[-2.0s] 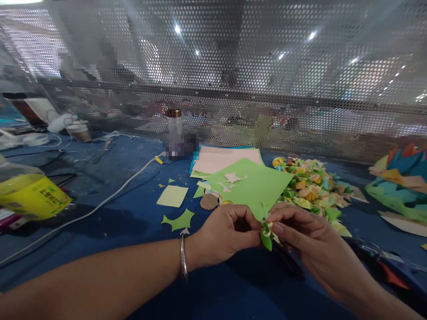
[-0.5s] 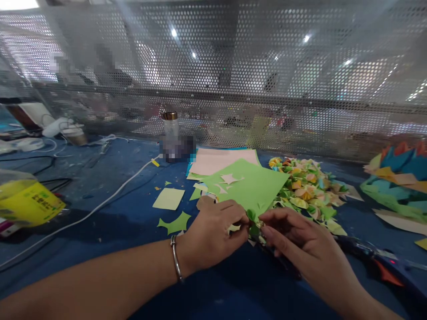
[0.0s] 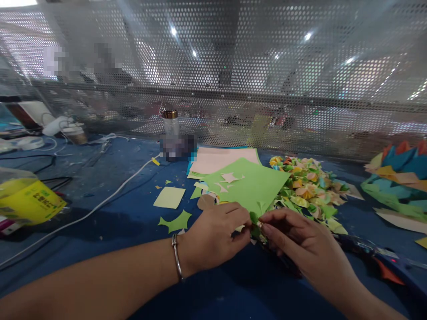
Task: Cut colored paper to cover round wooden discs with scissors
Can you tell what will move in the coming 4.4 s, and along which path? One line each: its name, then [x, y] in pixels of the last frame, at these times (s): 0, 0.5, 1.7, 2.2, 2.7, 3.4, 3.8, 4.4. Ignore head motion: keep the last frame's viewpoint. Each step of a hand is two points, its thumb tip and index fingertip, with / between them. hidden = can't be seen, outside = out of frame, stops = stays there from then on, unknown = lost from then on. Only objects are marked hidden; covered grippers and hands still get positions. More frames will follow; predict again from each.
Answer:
small folded green paper flower: [255, 227] [256, 216] hidden hidden hidden hidden hidden hidden
dark scissors (snips): [283, 260] [283, 260] [283, 260] [283, 260] [271, 256] [287, 256] [311, 241] [317, 235]
round brown wooden disc: [206, 202] [206, 202] [206, 202] [206, 202] [206, 202] [206, 204] [236, 211] [279, 212]
left hand: [247, 226]/[248, 233] [246, 218]/[242, 222] [232, 202]/[234, 207] [208, 192]/[216, 193] [187, 180]/[190, 183] [209, 193]/[202, 190] [239, 210]/[234, 204] [214, 181]/[212, 179]
right hand: [262, 225]/[259, 227] [259, 226]/[258, 233] [322, 175]/[327, 186] [273, 228]/[283, 239] [267, 254]/[275, 257] [272, 239]/[283, 246] [274, 219]/[279, 214] [279, 213]/[281, 217]

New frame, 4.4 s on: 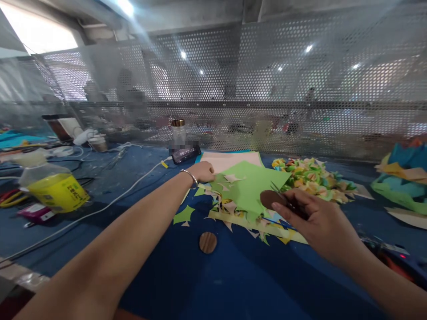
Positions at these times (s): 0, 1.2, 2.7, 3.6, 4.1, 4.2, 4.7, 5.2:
dark scissors (snips): [291, 203] [313, 198] [287, 205] [298, 202] [295, 201] [296, 201] [294, 199] [273, 202]
round brown wooden disc: [272, 199] [284, 190] [260, 201] [263, 207] [264, 206] [265, 206] [257, 196] [249, 188]
large green paper sheet: [250, 185] [262, 151] [260, 185] [272, 184] [272, 185] [273, 185] [254, 182] [246, 174]
left hand: [216, 180]/[215, 179] [232, 167]/[227, 160] [261, 199]/[262, 201] [260, 190]/[270, 202] [260, 191]/[273, 200] [262, 194]/[275, 202] [263, 190]/[264, 196] [253, 181]/[255, 183]
right hand: [275, 203]/[279, 209] [286, 195]/[291, 203] [272, 206]/[280, 210] [273, 203]/[287, 211] [272, 206]/[288, 212] [273, 205]/[287, 212] [277, 197]/[286, 205] [276, 196]/[275, 215]

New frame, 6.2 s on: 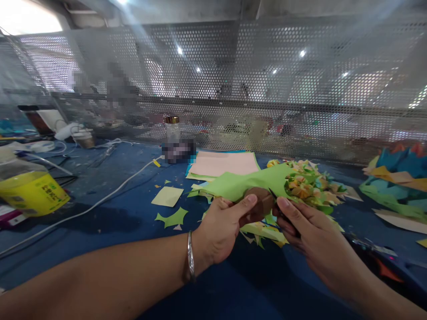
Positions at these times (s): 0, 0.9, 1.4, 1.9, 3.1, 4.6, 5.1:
dark scissors (snips): [281, 208] [276, 207] [279, 214] [278, 214] [284, 222] [282, 217] [280, 216]
round brown wooden disc: [258, 203] [253, 198] [257, 205] [252, 201] [247, 197] [258, 208] [258, 209]
large green paper sheet: [248, 183] [252, 182] [244, 182] [242, 177] [237, 172] [270, 185] [272, 185]
left hand: [267, 195]/[268, 193] [257, 195]/[234, 214] [265, 198]/[265, 194] [262, 195]/[248, 182] [259, 193]/[242, 177] [268, 203]/[250, 179] [269, 203]/[252, 179]
right hand: [277, 199]/[275, 219] [275, 202]/[272, 223] [271, 202]/[280, 227] [268, 202]/[277, 226] [270, 201]/[275, 218] [276, 202]/[285, 231] [276, 203]/[285, 231]

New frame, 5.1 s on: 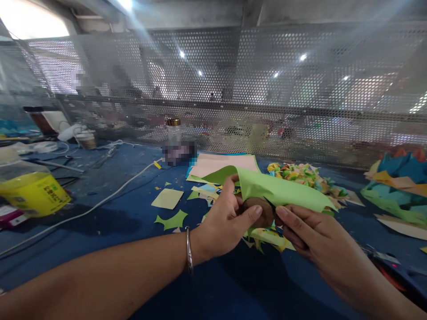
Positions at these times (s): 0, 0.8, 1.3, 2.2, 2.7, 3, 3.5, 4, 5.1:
dark scissors (snips): [280, 220] [282, 229] [287, 217] [275, 215] [272, 213] [273, 214] [275, 215] stops
round brown wooden disc: [258, 212] [258, 220] [256, 217] [246, 205] [256, 213] [258, 215] [258, 215] [258, 215] [261, 219]
large green paper sheet: [272, 188] [261, 195] [256, 190] [253, 187] [258, 186] [261, 185] [262, 184] [264, 187] [265, 194]
left hand: [269, 208]/[252, 183] [282, 228]/[258, 201] [275, 217]/[256, 190] [259, 202]/[256, 201] [276, 214]/[263, 218] [282, 218]/[263, 225] [280, 219]/[263, 222] [279, 223]/[265, 222] [278, 233]/[272, 233]
right hand: [276, 207]/[285, 235] [262, 233]/[262, 211] [267, 218]/[271, 219] [275, 208]/[281, 233] [275, 209]/[276, 237] [272, 210]/[280, 237] [275, 210]/[286, 239] [275, 211]/[292, 240] [277, 219]/[299, 243]

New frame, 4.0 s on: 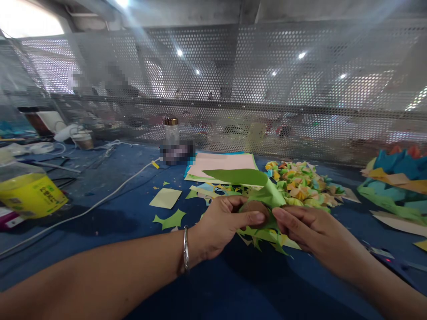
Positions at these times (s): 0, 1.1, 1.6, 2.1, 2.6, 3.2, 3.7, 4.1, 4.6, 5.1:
dark scissors (snips): [273, 213] [274, 213] [272, 216] [272, 218] [271, 219] [301, 224] [304, 218] [288, 212] [280, 214] [279, 213]
round brown wooden disc: [254, 213] [257, 217] [258, 223] [256, 226] [259, 237] [268, 239] [270, 232] [262, 219] stops
large green paper sheet: [260, 186] [262, 192] [257, 193] [256, 194] [252, 196] [246, 197] stops
small green paper cutout: hidden hidden hidden hidden hidden [258, 224] [259, 213] [260, 201] stops
left hand: [275, 221]/[262, 220] [274, 231]/[268, 231] [277, 234]/[271, 234] [269, 240]/[265, 242] [271, 257]/[271, 250] [294, 266]/[271, 247] [293, 239]/[284, 234] [282, 221]/[278, 223] [286, 230]/[276, 228] [285, 228]/[275, 228]
right hand: [272, 209]/[289, 237] [273, 217]/[295, 241] [273, 220]/[295, 242] [272, 222]/[294, 244] [270, 224]/[297, 245] [281, 240]/[292, 247] [275, 235]/[285, 238] [294, 213]/[289, 239] [282, 217]/[295, 245] [280, 217]/[294, 245]

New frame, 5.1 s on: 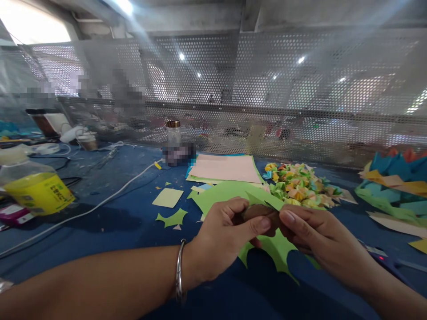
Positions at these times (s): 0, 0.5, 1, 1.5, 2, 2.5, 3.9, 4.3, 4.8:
dark scissors (snips): [276, 211] [277, 208] [277, 205] [289, 208] [290, 209] [289, 215] [277, 210] stops
small green paper cutout: [258, 201] [259, 198] [261, 205] hidden hidden hidden [266, 196] stops
left hand: [280, 223]/[271, 225] [277, 220]/[271, 224] [276, 225]/[270, 236] [291, 249]/[274, 219] [285, 245]/[270, 225] [276, 218]/[273, 227] [268, 209]/[268, 216] [269, 210]/[269, 216] [267, 213]/[266, 215]
right hand: [276, 214]/[290, 241] [278, 209]/[291, 236] [272, 214]/[275, 230] [271, 214]/[274, 224] [273, 215]/[276, 225] [270, 216]/[275, 229] [275, 210]/[288, 238] [278, 211]/[292, 238] [275, 210]/[293, 237]

